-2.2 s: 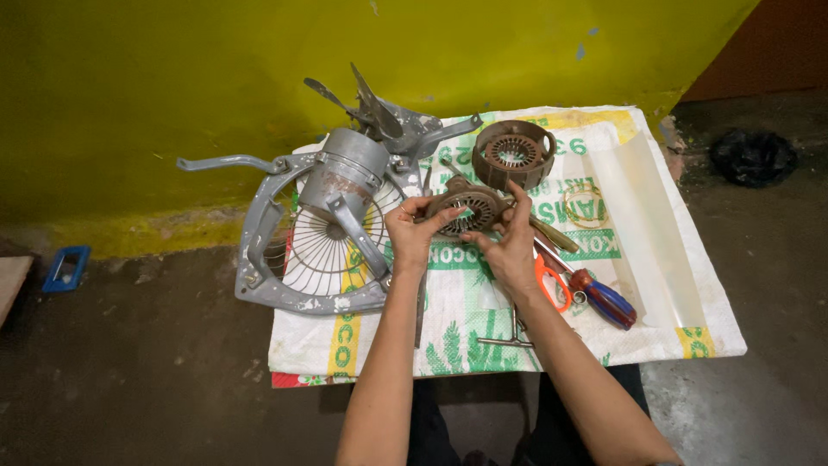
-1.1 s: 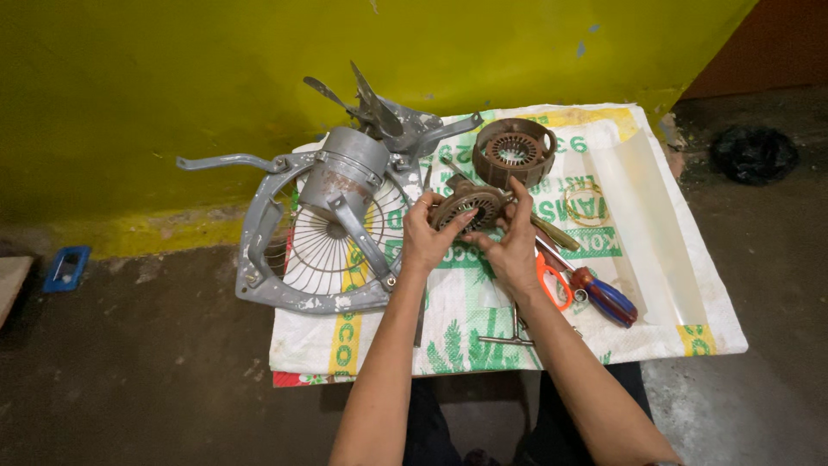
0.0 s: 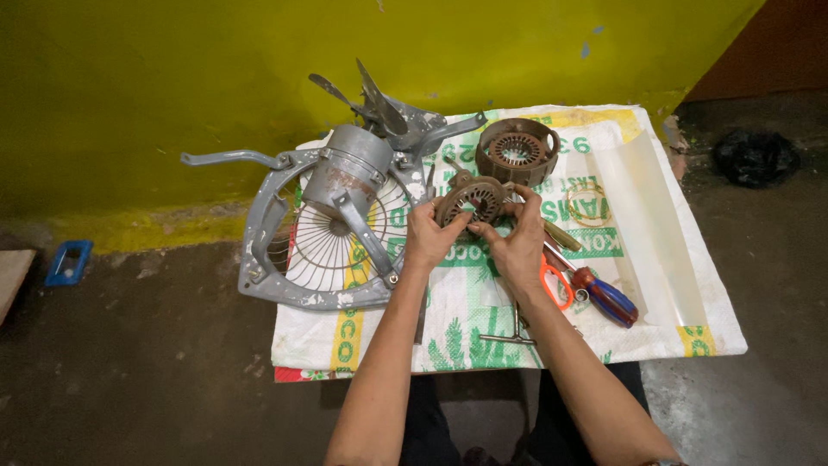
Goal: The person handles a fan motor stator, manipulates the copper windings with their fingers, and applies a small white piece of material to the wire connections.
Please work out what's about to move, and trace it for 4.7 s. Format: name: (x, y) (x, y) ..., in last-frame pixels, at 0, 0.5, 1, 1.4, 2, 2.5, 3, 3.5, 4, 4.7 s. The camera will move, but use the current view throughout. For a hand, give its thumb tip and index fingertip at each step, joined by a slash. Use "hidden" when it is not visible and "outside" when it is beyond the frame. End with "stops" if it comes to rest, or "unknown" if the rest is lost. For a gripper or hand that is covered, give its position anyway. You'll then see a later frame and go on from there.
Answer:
small slotted motor stator with mounting lugs: (471, 205) (471, 203) (468, 196) (466, 196) (460, 197) (457, 203) (461, 209) (461, 208) (467, 210) (455, 211)
left hand: (468, 215)/(461, 207) (464, 208)/(459, 206) (475, 200)/(453, 188) (457, 191)/(457, 168) (446, 195)/(447, 174) (441, 202)/(444, 180) (438, 208)/(448, 184) (440, 209)/(448, 184) (443, 215)/(447, 198) (447, 215)/(440, 182)
right hand: (470, 225)/(514, 188) (487, 223)/(506, 194) (503, 219)/(506, 199) (501, 219)/(505, 201) (500, 219)/(508, 195) (497, 225)/(515, 201) stops

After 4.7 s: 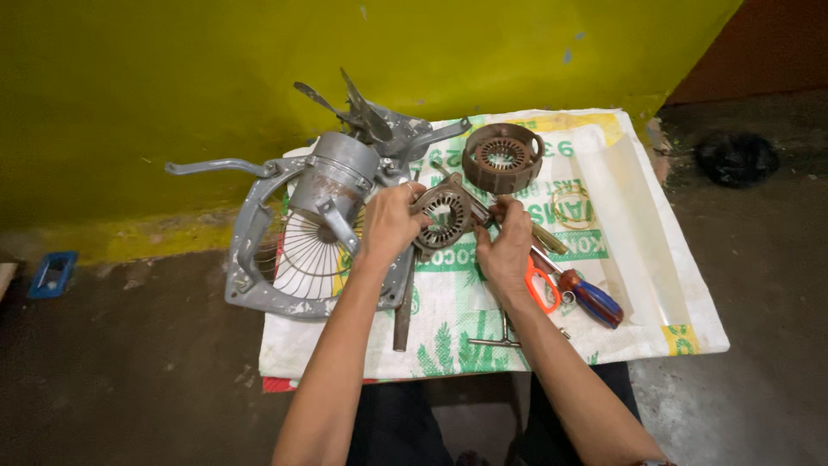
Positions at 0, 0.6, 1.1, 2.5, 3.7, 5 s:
left hand: (434, 221)/(427, 188) (432, 217)/(426, 198) (432, 220)/(424, 203) (432, 227)/(428, 195) (431, 229)/(422, 196) (446, 244)/(438, 223)
right hand: (483, 230)/(501, 201) (482, 232)/(491, 205) (483, 210)/(492, 176) (506, 224)/(510, 206) (488, 232)/(498, 201) (480, 287)/(477, 261)

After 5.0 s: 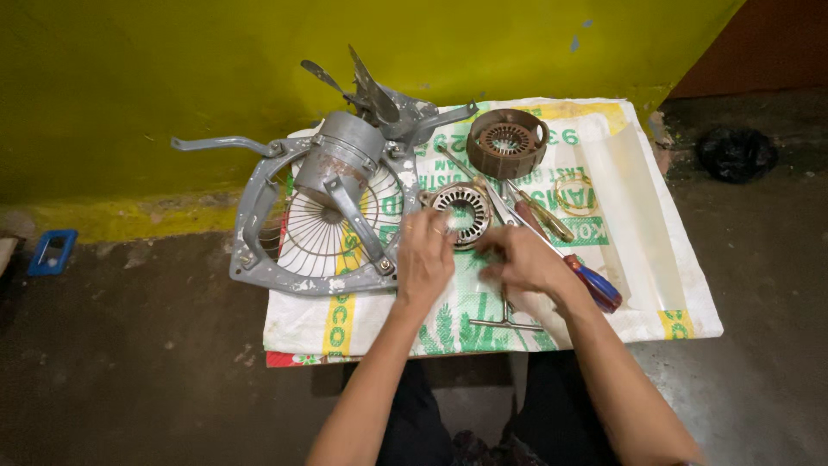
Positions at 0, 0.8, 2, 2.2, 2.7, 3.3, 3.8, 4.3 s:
left hand: (453, 229)/(446, 208) (471, 292)/(470, 255) (466, 262)/(467, 260) (470, 267)/(469, 261) (466, 266)/(467, 263) stops
right hand: (485, 273)/(483, 248) (483, 290)/(487, 274) (480, 263)/(482, 257) stops

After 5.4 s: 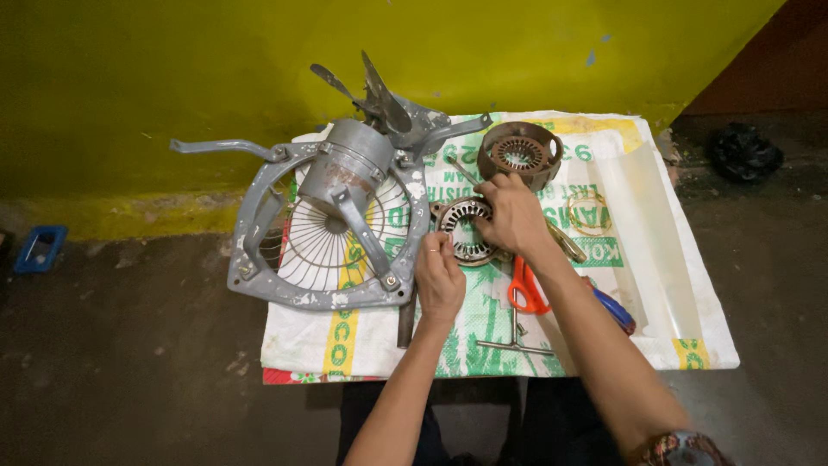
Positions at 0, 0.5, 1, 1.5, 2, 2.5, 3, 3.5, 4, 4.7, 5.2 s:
small slotted motor stator with mounting lugs: (468, 229) (465, 215) stops
left hand: (448, 244)/(448, 242) (454, 243)/(451, 241) (458, 239)/(456, 240) (466, 241)/(466, 245) (464, 244)/(468, 244) (463, 241)/(465, 240) (466, 246)/(468, 242) (473, 247)/(472, 244) (474, 248)/(473, 247) (478, 252)/(474, 250) (471, 242)/(472, 240)
right hand: (475, 223)/(477, 191) (469, 203)/(478, 180) (479, 242)/(475, 234) (479, 246)/(479, 238) (480, 246)/(476, 239) (479, 244)/(473, 232) (479, 243)/(476, 241) (482, 246)/(477, 244) (482, 247)/(478, 245) (483, 250)/(478, 247) (481, 243)/(481, 242)

